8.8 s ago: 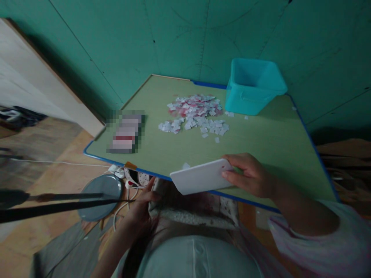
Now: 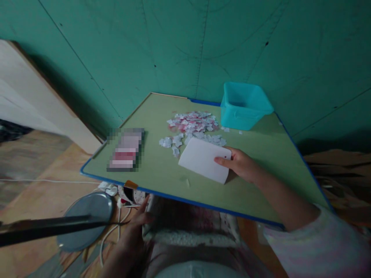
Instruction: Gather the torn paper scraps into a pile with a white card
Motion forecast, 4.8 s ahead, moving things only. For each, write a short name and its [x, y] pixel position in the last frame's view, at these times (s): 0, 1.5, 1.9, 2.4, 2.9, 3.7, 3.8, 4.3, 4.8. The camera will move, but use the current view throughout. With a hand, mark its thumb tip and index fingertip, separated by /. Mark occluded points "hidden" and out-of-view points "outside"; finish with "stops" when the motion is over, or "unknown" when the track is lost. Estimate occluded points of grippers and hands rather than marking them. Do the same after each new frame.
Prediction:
white plastic card: [205, 160] [197, 177] [197, 178] [196, 180] [196, 181] [196, 178] [196, 179] [195, 182] [194, 184]
left hand: [154, 218]/[154, 194] [160, 211]/[161, 193] [160, 212]/[162, 189] [159, 212]/[162, 189] [159, 213]/[161, 189] stops
right hand: [213, 160]/[211, 157] [207, 177]/[202, 174] [207, 177]/[202, 174] [207, 180]/[202, 176] [207, 180]/[203, 176] [206, 178]/[200, 174] [206, 179]/[200, 174] [205, 181]/[199, 177] [205, 184]/[200, 180]

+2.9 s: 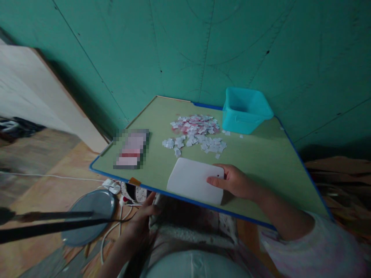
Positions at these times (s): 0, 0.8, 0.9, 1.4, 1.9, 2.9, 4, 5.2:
white plastic card: [196, 181] [196, 178] [196, 179] [195, 182] [194, 184] [195, 203] [206, 159] [195, 171]
stained rectangular tray: [193, 221] [194, 221] [194, 221] [194, 221] [194, 222] [194, 221] [179, 212] [177, 213]
left hand: [160, 211]/[163, 188] [162, 210]/[164, 188] [162, 210]/[165, 188] [162, 210]/[165, 187] [162, 210]/[165, 188] [163, 209]/[166, 190] [145, 211]/[149, 191] [142, 211]/[149, 188]
right hand: [207, 181]/[202, 177] [205, 179]/[200, 174] [205, 179]/[200, 175] [204, 182]/[199, 178] [204, 184]/[200, 181] [208, 211]/[208, 212] [216, 161]/[212, 159] [203, 169]/[201, 168]

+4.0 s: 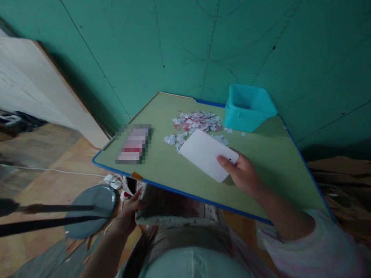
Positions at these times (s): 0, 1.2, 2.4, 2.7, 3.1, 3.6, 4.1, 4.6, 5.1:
white plastic card: [208, 155] [197, 167] [205, 153] [200, 154] [197, 155] [197, 164] [195, 165] [188, 177] [199, 163]
stained rectangular tray: [180, 207] [178, 208] [192, 213] [189, 213] [188, 214] [185, 211] [182, 208] [178, 206] [181, 208]
left hand: [146, 205]/[151, 186] [143, 205]/[151, 183] [159, 205]/[165, 182] [158, 205]/[163, 184] [157, 205]/[162, 184] [154, 205]/[159, 186] [150, 204]/[155, 183] [145, 202]/[150, 182] [149, 203]/[153, 183]
right hand: [218, 158]/[214, 155] [205, 165]/[203, 164] [214, 154]/[209, 152] [211, 158]/[205, 155] [207, 158]/[203, 156] [208, 160]/[206, 162] [207, 165]/[204, 167] [202, 176]/[198, 178] [211, 164]/[207, 165]

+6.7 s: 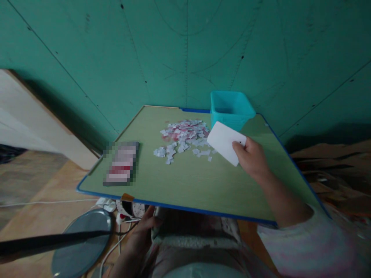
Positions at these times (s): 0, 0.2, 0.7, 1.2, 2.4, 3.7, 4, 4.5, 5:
white plastic card: [226, 143] [222, 140] [207, 145] [214, 146] [205, 148] [207, 154] [210, 154] [215, 149] [214, 152]
left hand: [160, 219]/[160, 205] [160, 220]/[160, 205] [160, 220]/[161, 203] [161, 220]/[163, 203] [163, 225]/[166, 202] [163, 226]/[167, 197] stops
right hand: [234, 142]/[232, 143] [230, 142]/[227, 144] [216, 149]/[213, 149] [226, 145]/[224, 148] [212, 146]/[210, 147] [217, 150]/[215, 151] [221, 150]/[220, 153] [223, 147]/[222, 149] [223, 149]/[222, 153]

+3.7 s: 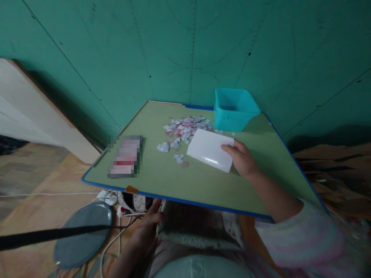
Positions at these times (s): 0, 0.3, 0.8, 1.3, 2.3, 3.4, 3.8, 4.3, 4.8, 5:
white plastic card: [210, 150] [214, 150] [218, 145] [217, 148] [204, 150] [217, 149] [218, 148] [217, 149] [210, 152] [212, 149]
right hand: [221, 147]/[219, 148] [225, 147]/[223, 150] [227, 144]/[225, 146] [227, 146]/[225, 149] [214, 150]/[212, 150] [227, 145]/[226, 149] [227, 145]/[225, 146] [228, 146]/[227, 149] [222, 150]/[219, 152] [222, 147]/[221, 148]

